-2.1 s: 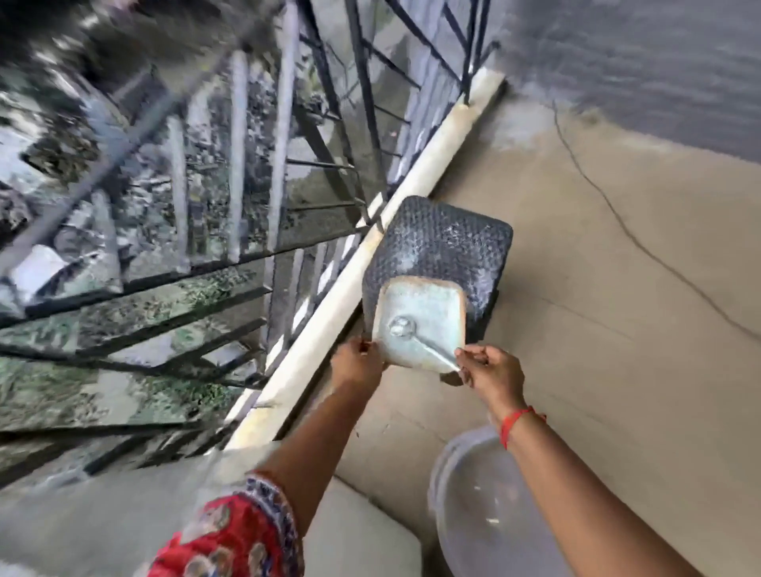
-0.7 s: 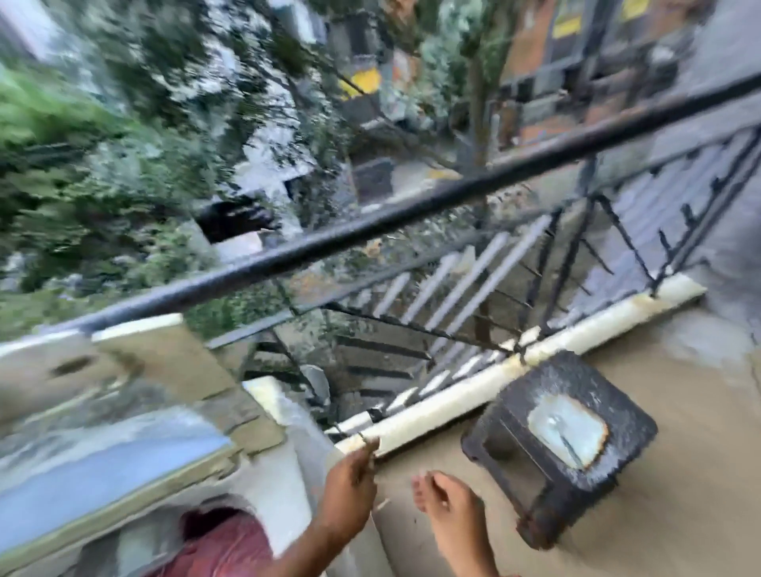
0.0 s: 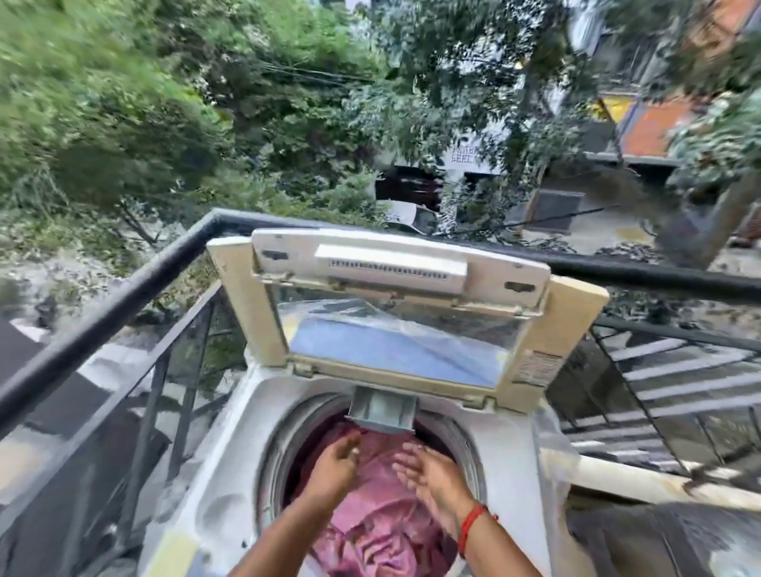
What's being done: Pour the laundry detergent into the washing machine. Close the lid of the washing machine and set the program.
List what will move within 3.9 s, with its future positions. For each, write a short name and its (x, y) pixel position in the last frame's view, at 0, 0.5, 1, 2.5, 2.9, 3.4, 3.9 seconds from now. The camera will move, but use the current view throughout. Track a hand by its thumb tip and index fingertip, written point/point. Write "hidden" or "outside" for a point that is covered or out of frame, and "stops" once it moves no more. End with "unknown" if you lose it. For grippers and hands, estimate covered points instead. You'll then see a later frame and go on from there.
washing machine lid with window: (398, 321) (398, 321) (398, 321) (398, 321) (398, 321) (399, 314) (403, 347)
grey detergent drawer: (383, 409) (375, 399) (366, 385) (379, 455) stops
left hand: (355, 458)/(360, 437) (355, 430)/(358, 420) (367, 404)/(375, 391) (334, 558)/(342, 527) (318, 402)/(320, 357) (354, 280)/(369, 230) (352, 321)/(350, 301)
right hand: (413, 451)/(403, 452) (394, 425)/(383, 419) (394, 402)/(398, 394) (369, 545)/(363, 526) (423, 412)/(419, 376) (452, 280)/(461, 241) (463, 338)/(458, 327)

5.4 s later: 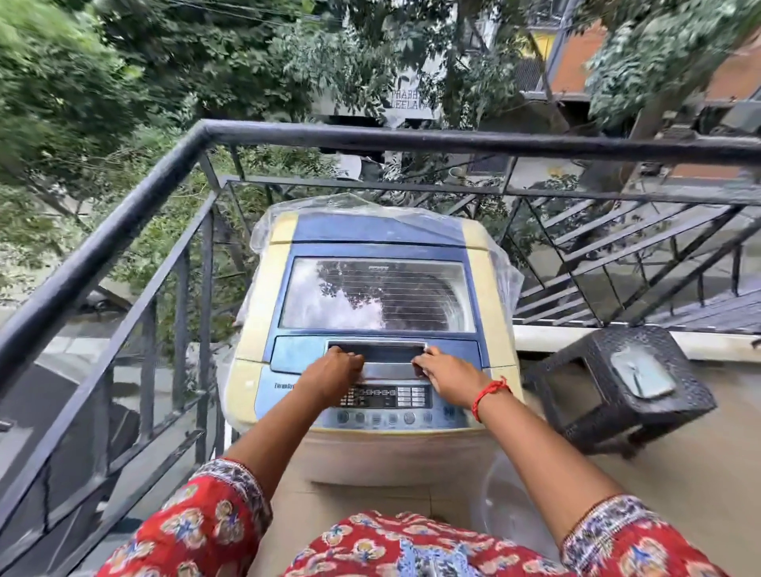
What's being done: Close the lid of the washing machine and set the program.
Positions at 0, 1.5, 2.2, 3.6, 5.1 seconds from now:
left hand: (353, 371)/(353, 372) (360, 374)/(355, 364) (362, 373)/(355, 362) (367, 348)/(371, 356) (358, 338)/(375, 363)
right hand: (434, 368)/(415, 365) (460, 403)/(463, 383) (447, 416)/(452, 386) (407, 350)/(388, 371) (394, 340)/(374, 365)

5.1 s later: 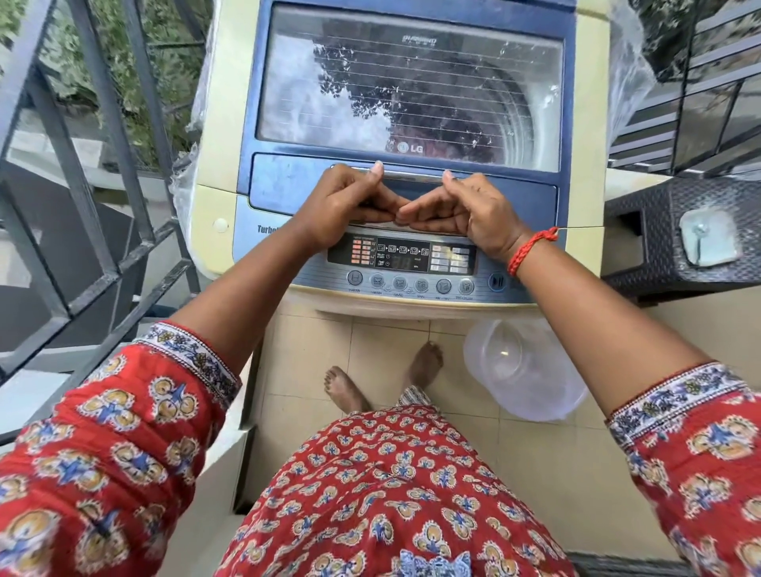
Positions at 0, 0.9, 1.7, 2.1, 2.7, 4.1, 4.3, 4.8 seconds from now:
left hand: (382, 169)/(404, 210) (384, 171)/(405, 211) (386, 170)/(409, 212) (389, 177)/(407, 209) (387, 187)/(409, 216) (383, 192)/(407, 214) stops

